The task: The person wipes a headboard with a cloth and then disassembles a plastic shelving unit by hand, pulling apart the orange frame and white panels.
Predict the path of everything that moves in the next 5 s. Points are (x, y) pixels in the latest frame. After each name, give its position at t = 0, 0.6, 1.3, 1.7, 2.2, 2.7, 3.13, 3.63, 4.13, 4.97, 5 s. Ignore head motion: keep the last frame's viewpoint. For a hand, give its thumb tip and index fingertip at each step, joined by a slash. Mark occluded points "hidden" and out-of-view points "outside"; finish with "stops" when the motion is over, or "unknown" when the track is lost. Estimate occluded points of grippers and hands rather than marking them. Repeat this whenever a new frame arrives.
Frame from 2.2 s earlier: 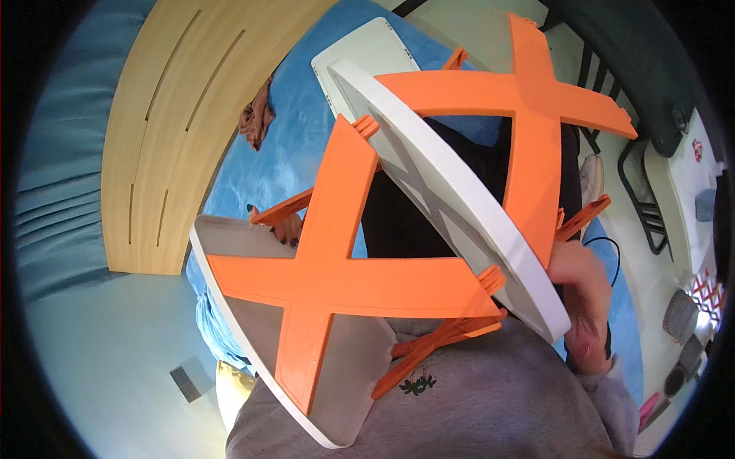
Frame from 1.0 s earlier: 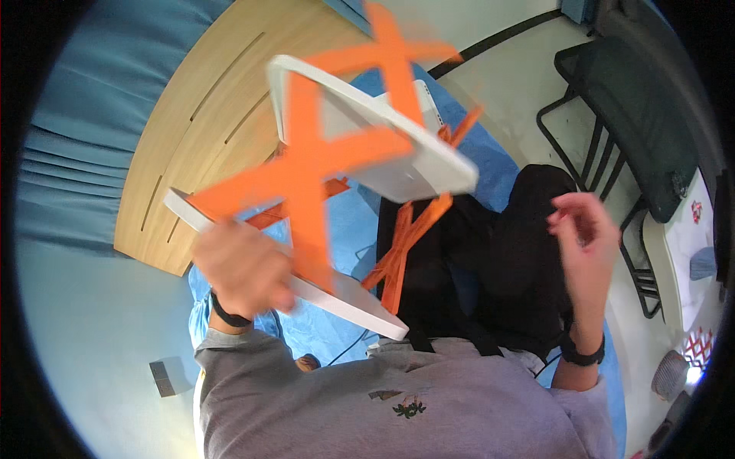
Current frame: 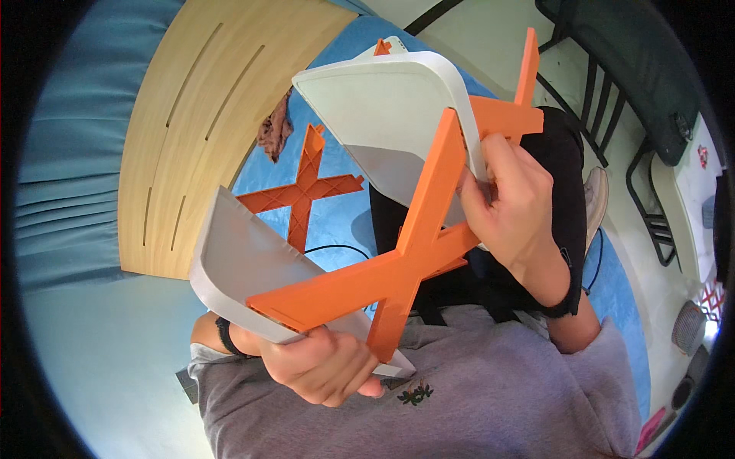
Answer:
white shelf panel with orange cross braces: (270, 281) (260, 219) (275, 202) (342, 331) (355, 334) (351, 342) (313, 274) (293, 190) stops
white plastic shelf panel: (385, 129) (389, 89) (385, 150) (389, 189) (415, 199) (451, 196) (526, 143) (534, 112) (486, 191) (420, 295) (402, 294)
orange X-shaped brace: (382, 48) (391, 47) (403, 46) (380, 95) (388, 114) (427, 95) (480, 33) (463, 43) (452, 49) (544, 238) (551, 249)
left hand: (380, 386)/(332, 349) (320, 312)/(301, 285) (387, 311)/(398, 267) (417, 305)/(418, 293) (428, 277)/(395, 297) (461, 308)/(439, 316) (185, 195)/(202, 180) (211, 275)/(208, 265) (372, 203)/(380, 187) (388, 315)/(360, 259) (373, 315)/(346, 256)
right hand: (461, 171)/(478, 158) (455, 118)/(479, 115) (471, 221)/(490, 210) (473, 235)/(493, 228) (493, 242)/(496, 226) (464, 149)/(465, 136) (595, 74)/(576, 89) unknown

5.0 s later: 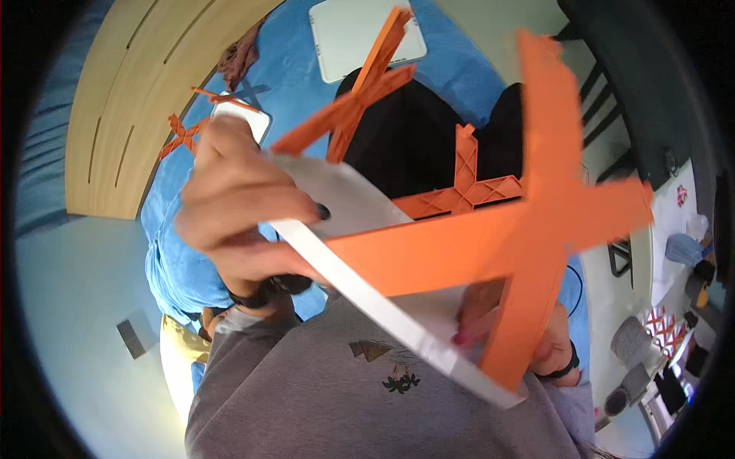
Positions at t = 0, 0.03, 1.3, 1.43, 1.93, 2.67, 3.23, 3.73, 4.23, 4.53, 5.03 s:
white plastic shelf panel: (385, 270) (363, 266) (361, 236) (361, 233) (387, 237) (366, 212) (349, 217) (340, 208) (366, 209) (368, 202) (413, 199)
orange X-shaped brace: (546, 229) (553, 245) (549, 290) (552, 286) (496, 251) (476, 249) (486, 238) (473, 182) (475, 192) (476, 183) (518, 168)
left hand: (342, 290)/(314, 215) (326, 291)/(297, 209) (404, 411)/(354, 343) (386, 413)/(339, 351) (388, 132)/(370, 134) (419, 285)/(425, 302) (412, 292)/(402, 315) (408, 394)/(389, 374) (427, 372)/(375, 362) (416, 358)/(389, 342) (412, 360)/(430, 350)
right hand: (525, 364)/(471, 341) (506, 374)/(459, 348) (424, 348)/(455, 337) (433, 342)/(460, 336) (435, 349)/(447, 309) (421, 300)/(432, 295) (421, 302)/(429, 294) (391, 271)/(396, 241) (421, 283)/(423, 242) (414, 273)/(415, 228) (479, 272)/(493, 232)

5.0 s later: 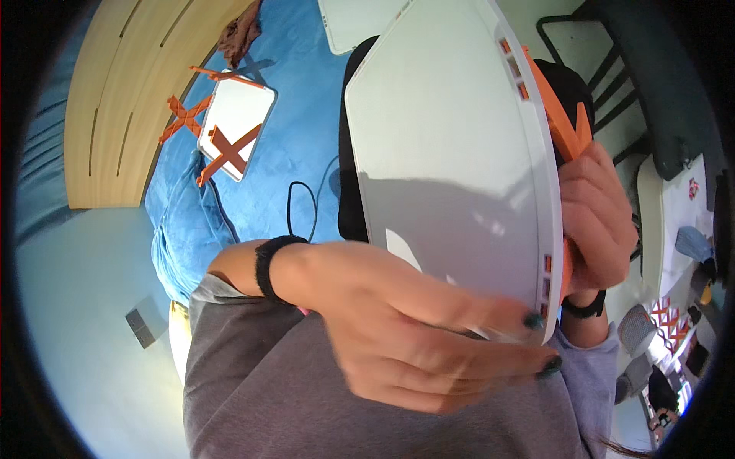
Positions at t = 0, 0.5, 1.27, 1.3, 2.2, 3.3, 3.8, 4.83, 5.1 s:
white plastic shelf panel: (454, 166) (408, 211) (456, 269) (459, 270) (369, 165) (440, 186) (419, 228) (498, 188) (494, 183)
orange X-shaped brace: (571, 138) (537, 258) (562, 260) (564, 261) outside (279, 263) (282, 280) (240, 233) (273, 226)
left hand: (451, 357)/(473, 346) (416, 57)/(387, 78) (459, 204)/(429, 180) (458, 206)/(431, 182) (58, 203)/(135, 172) (370, 298)/(363, 251) (401, 352)/(390, 330) (199, 145)/(241, 154) (259, 164)/(274, 118)
right hand: (525, 254)/(544, 209) (485, 322)/(479, 316) (462, 316)/(464, 299) (466, 315)/(465, 299) (668, 216)/(633, 163) (469, 203)/(467, 247) (416, 344)/(464, 340) (634, 143)/(605, 115) (626, 146)/(602, 153)

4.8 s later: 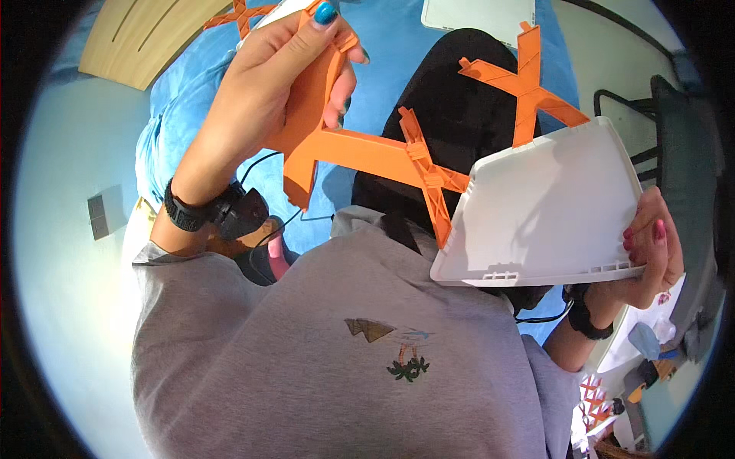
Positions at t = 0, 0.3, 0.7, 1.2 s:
white plastic shelf panel: (540, 212) (545, 206) (550, 209) (555, 213)
orange X-shaped brace: (304, 140) (357, 149) (396, 174) (426, 199)
left hand: (320, 26)/(348, 62) (384, 80)/(412, 49) (436, 118)/(458, 61) (467, 169)/(486, 104)
right hand: (655, 230)/(643, 200) (651, 229)/(631, 225) (652, 219)/(629, 223) (650, 240)/(632, 250)

